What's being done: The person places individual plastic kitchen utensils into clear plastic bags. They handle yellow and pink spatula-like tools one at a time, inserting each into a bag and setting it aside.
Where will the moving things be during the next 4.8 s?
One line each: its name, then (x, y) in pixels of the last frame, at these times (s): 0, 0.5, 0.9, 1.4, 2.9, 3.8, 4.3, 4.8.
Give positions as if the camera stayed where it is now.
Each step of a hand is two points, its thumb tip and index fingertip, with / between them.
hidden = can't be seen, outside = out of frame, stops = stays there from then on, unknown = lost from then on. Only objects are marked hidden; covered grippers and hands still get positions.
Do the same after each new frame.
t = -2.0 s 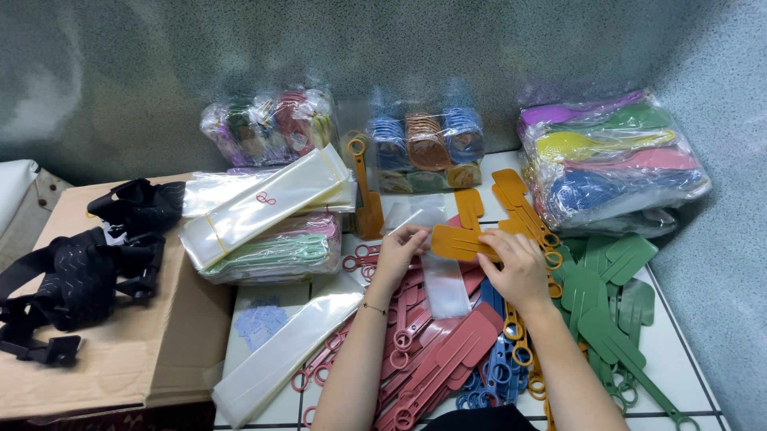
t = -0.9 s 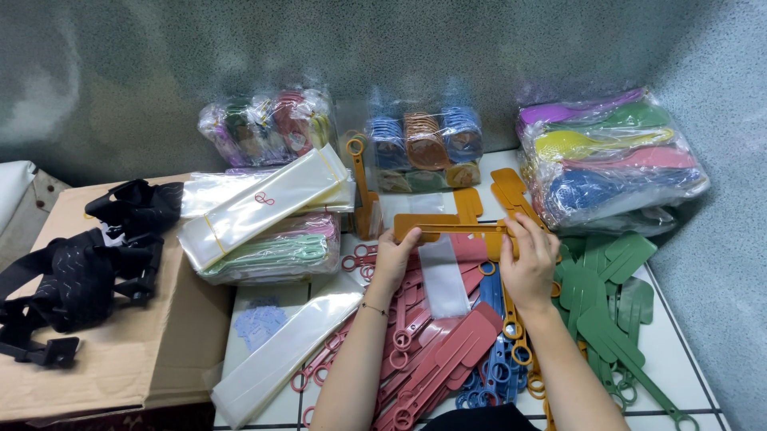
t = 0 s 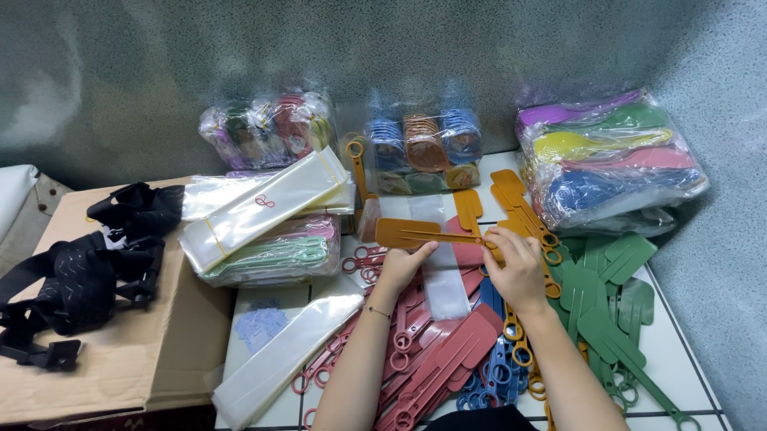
yellow plastic spatula: (436, 236) (448, 227) (444, 229) (434, 227) (415, 227) (432, 215) (472, 236) (384, 186)
clear plastic bag: (417, 227) (431, 223) (429, 223) (425, 223) (422, 232) (436, 223) (477, 239) (384, 174)
left hand: (435, 249)/(420, 245) (398, 223)/(395, 210) (415, 226)/(407, 214) (412, 226)/(411, 223) (432, 244)/(432, 235) (407, 226)/(401, 210) (444, 253)/(435, 234) (374, 228)/(372, 221)
right hand: (483, 247)/(482, 238) (498, 239)/(502, 228) (492, 241)/(503, 231) (484, 244)/(499, 227) (470, 262)/(479, 234) (488, 251)/(479, 248) (548, 240)/(534, 235) (569, 234)/(533, 213)

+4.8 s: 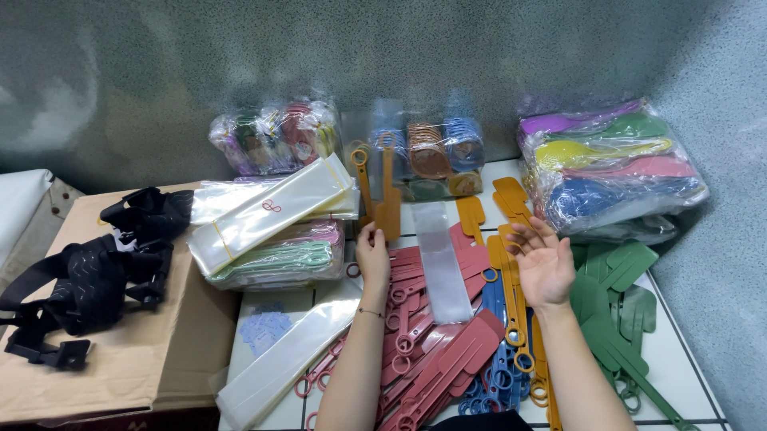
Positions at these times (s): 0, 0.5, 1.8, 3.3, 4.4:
yellow plastic spatula: (388, 192) (373, 192) stops
yellow plastic spatula: (533, 254) (533, 254) (533, 254) (533, 254) (516, 243)
clear plastic bag: hidden hidden (439, 262) (459, 254) (421, 302)
left hand: (377, 233)/(376, 226) (379, 236)/(380, 226) (390, 232)/(369, 218) (412, 246)/(461, 286) (432, 248)/(433, 244)
right hand: (570, 239)/(535, 218) (567, 239)/(535, 219) (552, 238)/(533, 217) (478, 260)/(472, 253) (498, 254)/(518, 236)

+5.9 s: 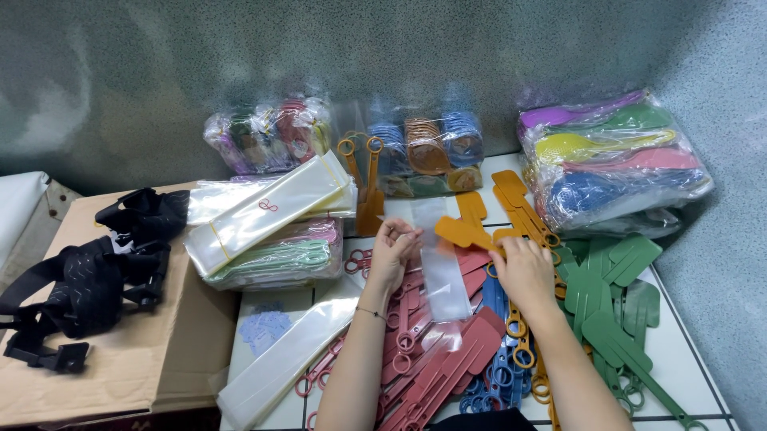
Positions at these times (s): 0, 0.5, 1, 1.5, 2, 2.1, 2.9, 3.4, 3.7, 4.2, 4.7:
yellow plastic spatula: (491, 244) (487, 266) (511, 245) (488, 237) (497, 206) (488, 209) (529, 233) (526, 236) (517, 249) (504, 236) (510, 235)
clear plastic bag: (425, 290) (402, 251) (457, 266) (407, 246) (417, 269) (418, 275) (419, 304) (419, 305) (421, 308) (416, 292) (416, 301)
left hand: (415, 233)/(404, 224) (391, 227)/(358, 214) (467, 289)/(471, 236) (395, 224)/(405, 232) (428, 241)/(425, 243) (431, 242)/(426, 242) (446, 265)/(442, 263) (447, 267)/(445, 264) (450, 274)/(446, 273) (445, 251)/(435, 230) (436, 241)/(433, 233)
right hand: (491, 252)/(496, 246) (480, 272)/(475, 271) (497, 244)/(491, 265) (499, 251)/(494, 238) (516, 235)/(513, 229) (511, 236)/(512, 227) (579, 231)/(568, 233) (576, 229)/(565, 232) (560, 229)/(553, 232) (539, 229)/(534, 230) (554, 230)/(547, 230)

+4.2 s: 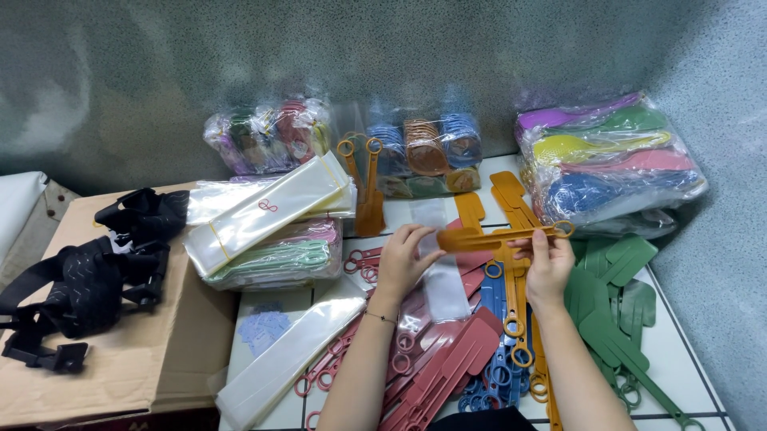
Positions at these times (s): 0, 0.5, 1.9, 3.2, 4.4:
yellow plastic spatula: (503, 237) (510, 236) (501, 237) (432, 235) (419, 224)
clear plastic bag: (416, 293) (416, 302) (430, 247) (420, 228) (423, 227)
left hand: (445, 252)/(435, 231) (436, 243)/(433, 234) (404, 228)/(417, 218) (428, 240)/(428, 230) (431, 241)/(433, 232)
right hand: (539, 230)/(534, 232) (553, 232)/(546, 232) (534, 231)/(543, 224) (483, 251)/(482, 265) (470, 265)/(473, 255)

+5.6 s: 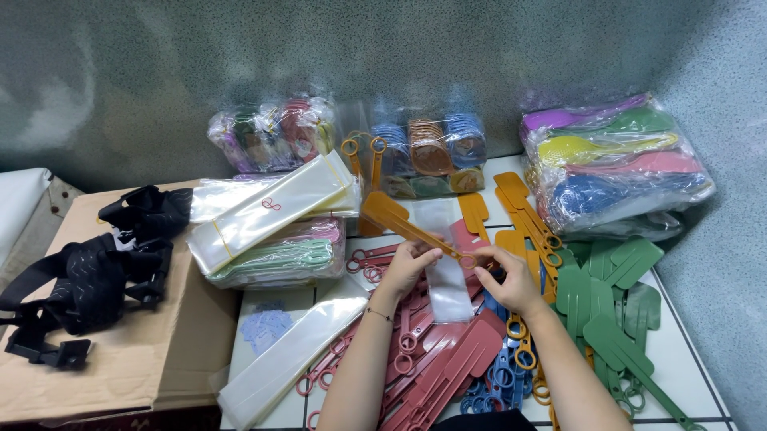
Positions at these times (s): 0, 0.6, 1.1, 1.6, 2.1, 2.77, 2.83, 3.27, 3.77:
yellow plastic spatula: (417, 232) (417, 230) (421, 229) (423, 227) (454, 237) (401, 201) (401, 201) (389, 198) (368, 196)
clear plastic bag: (423, 236) (424, 234) (428, 234) (434, 235) (461, 241) (402, 189) (402, 189) (390, 186) (368, 183)
left hand: (443, 251)/(440, 231) (451, 256)/(450, 242) (423, 232)/(431, 222) (420, 233)/(381, 213) (433, 243)/(434, 216) (400, 238)/(391, 221) (395, 239)/(384, 222) (394, 236)/(399, 218) (404, 229)/(386, 207)
right hand: (473, 267)/(469, 256) (468, 269)/(468, 253) (472, 262)/(472, 255) (490, 253)/(484, 255) (516, 249)/(508, 246) (525, 244)/(492, 236) (524, 244)/(491, 237) stops

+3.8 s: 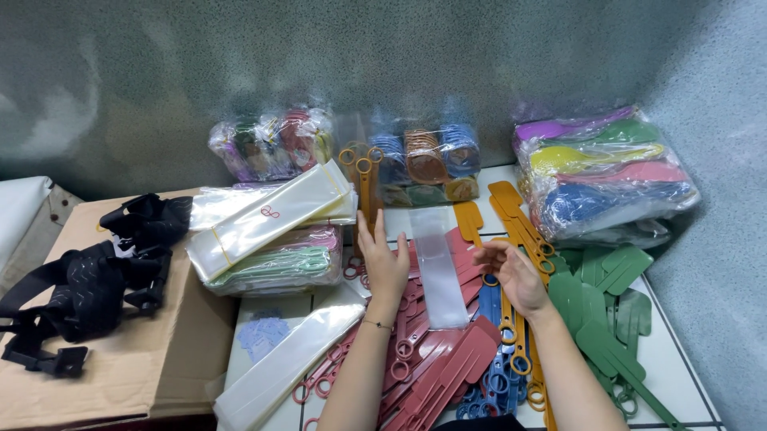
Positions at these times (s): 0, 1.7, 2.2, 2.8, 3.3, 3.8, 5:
pink plastic spatula: hidden (411, 255) (411, 255) (411, 252) (413, 218) (531, 245) (540, 254)
clear plastic bag: hidden (456, 262) (456, 262) (456, 262) (456, 262) (456, 262) (502, 263)
right hand: (513, 249)/(484, 244) (513, 241)/(492, 232) (509, 251)/(489, 242) (511, 249)/(492, 241) (510, 250)/(492, 241) (544, 236)/(513, 246) (554, 246)/(516, 230)

